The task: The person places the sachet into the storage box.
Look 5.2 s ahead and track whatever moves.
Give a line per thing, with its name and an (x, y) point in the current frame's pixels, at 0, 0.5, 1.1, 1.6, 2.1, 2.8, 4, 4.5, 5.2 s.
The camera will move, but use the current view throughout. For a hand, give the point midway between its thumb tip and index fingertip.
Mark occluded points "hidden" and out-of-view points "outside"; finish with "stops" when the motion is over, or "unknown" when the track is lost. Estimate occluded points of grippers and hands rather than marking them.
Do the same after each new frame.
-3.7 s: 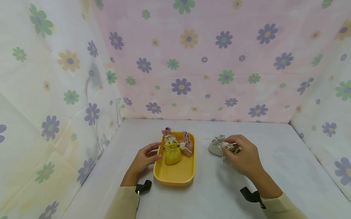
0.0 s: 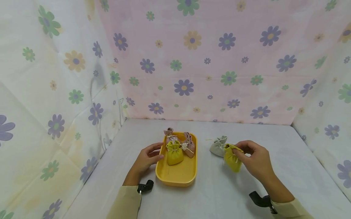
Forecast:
yellow drawstring sachet: (233, 158) (229, 156) (221, 152) (216, 151) (207, 149) (197, 147) (188, 152) (189, 156) (188, 158)
right hand: (230, 147) (225, 145) (218, 141) (212, 140) (204, 138) (194, 137) (185, 142) (185, 146) (185, 149)

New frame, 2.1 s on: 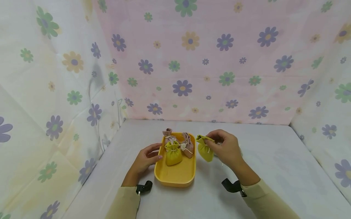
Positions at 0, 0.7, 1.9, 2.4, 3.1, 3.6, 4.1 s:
yellow drawstring sachet: (206, 149) (195, 147) (187, 152) (188, 156) stops
right hand: (202, 139) (192, 137) (183, 142) (184, 146) (184, 149) (190, 142) (203, 136)

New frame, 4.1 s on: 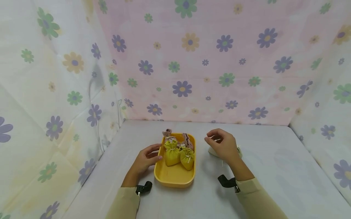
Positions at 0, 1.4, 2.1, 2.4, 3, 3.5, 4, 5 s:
pale gray drawstring sachet: (213, 151) (213, 151) (216, 149) (216, 149) (216, 148) (216, 149) (214, 148) (207, 146)
right hand: (203, 137) (214, 138) (215, 139) (215, 139) (216, 139) (217, 137) (217, 135) (209, 133)

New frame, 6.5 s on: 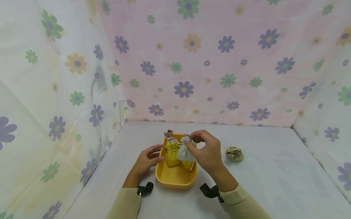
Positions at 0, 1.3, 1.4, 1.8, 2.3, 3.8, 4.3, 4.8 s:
pale gray drawstring sachet: (186, 151) (172, 167) (171, 168) (169, 172) (168, 172) (171, 172) stops
right hand: (184, 139) (167, 159) (167, 160) (166, 163) (165, 162) (196, 149) (212, 148) (224, 149)

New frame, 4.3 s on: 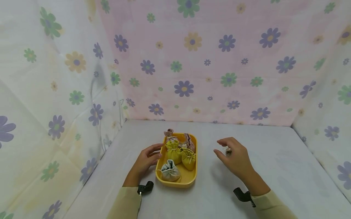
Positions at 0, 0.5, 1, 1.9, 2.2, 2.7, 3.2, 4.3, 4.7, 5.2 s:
olive-beige drawstring sachet: (228, 151) (228, 151) (235, 152) (233, 152) (232, 154) (228, 154) (224, 154) (213, 154) (207, 157) (194, 163)
right hand: (212, 147) (225, 148) (226, 151) (230, 148) (230, 147) (226, 148) (223, 146) (213, 145) (206, 150) (194, 155)

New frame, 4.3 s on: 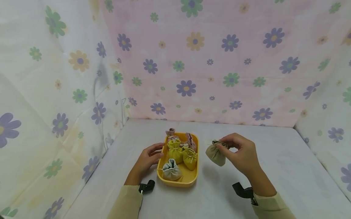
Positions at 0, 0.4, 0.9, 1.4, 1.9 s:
olive-beige drawstring sachet: (216, 153) (210, 158) (198, 163) (190, 165) (187, 165)
right hand: (215, 145) (208, 149) (196, 155) (189, 159) (187, 160)

